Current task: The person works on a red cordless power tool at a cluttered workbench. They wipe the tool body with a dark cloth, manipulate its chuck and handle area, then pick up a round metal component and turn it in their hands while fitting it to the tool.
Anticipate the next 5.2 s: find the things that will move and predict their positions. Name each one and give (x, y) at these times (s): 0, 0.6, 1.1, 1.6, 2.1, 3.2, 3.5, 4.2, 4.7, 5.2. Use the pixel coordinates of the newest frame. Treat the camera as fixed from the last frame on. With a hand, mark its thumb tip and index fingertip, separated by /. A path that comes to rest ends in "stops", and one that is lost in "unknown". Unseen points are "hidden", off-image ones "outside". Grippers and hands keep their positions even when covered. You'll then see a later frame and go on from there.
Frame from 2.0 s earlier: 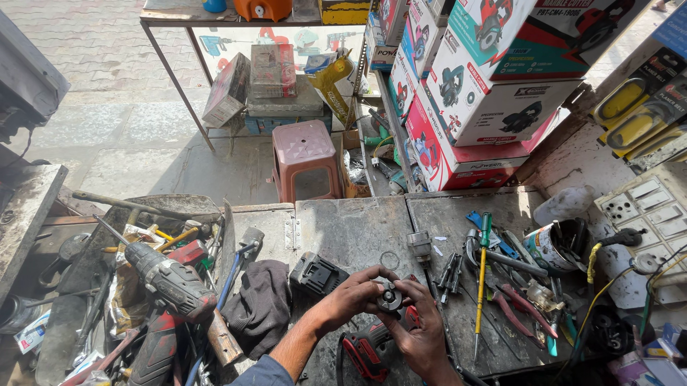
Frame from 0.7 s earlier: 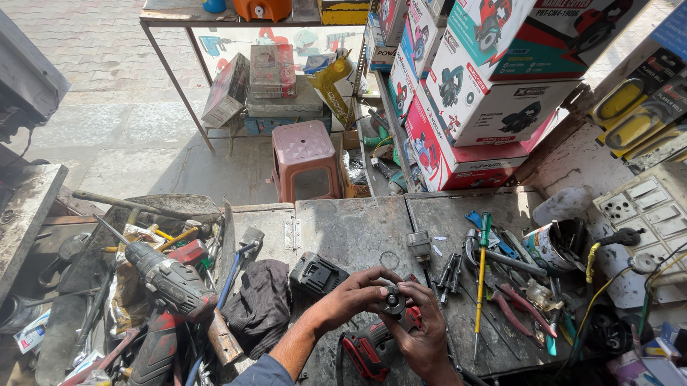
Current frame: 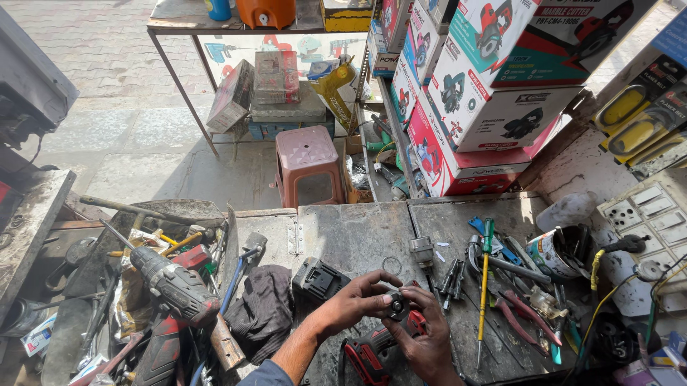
round metal hammer assembly with spring: (396, 307) (393, 306) (398, 295) (394, 299) (396, 301) (396, 311) (396, 311) (400, 298) (415, 276) (408, 269)
left hand: (389, 300)/(400, 287) (387, 291)/(397, 290) (390, 306)/(393, 283) (390, 314)/(401, 288) (400, 315)/(402, 287) (386, 298)/(406, 293) (387, 299)/(406, 293) (385, 286)/(392, 289) (376, 275)/(371, 268) (344, 283)/(336, 247)
right hand: (387, 321)/(403, 291) (384, 322)/(400, 290) (396, 314)/(406, 282) (394, 316)/(406, 290) (399, 315)/(407, 288) (382, 332)/(403, 301) (382, 332)/(403, 301) (400, 312)/(411, 288) (409, 289)/(419, 266) (421, 281)/(402, 258)

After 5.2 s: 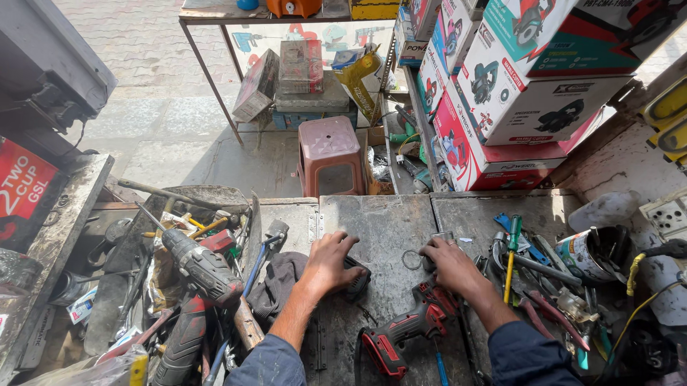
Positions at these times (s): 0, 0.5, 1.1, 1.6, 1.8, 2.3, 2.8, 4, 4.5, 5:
red and black cordless power tool: (407, 326) (407, 326) (407, 326) (407, 326) (407, 326) (407, 326) (414, 319) (414, 308) (404, 308) (408, 307)
left hand: (364, 274)/(356, 238) (337, 281)/(356, 252) (341, 279)/(354, 255) (340, 280)/(353, 255) (340, 284)/(350, 255) (340, 281)/(354, 249) (372, 303)/(390, 257) (412, 297)/(426, 271) stops
right hand: (442, 275)/(422, 252) (447, 272)/(423, 252) (364, 315)/(368, 307) (373, 306)/(381, 301) (375, 299)/(381, 293) (427, 326)/(430, 312) (424, 304)/(446, 289) (437, 292)/(440, 275) stops

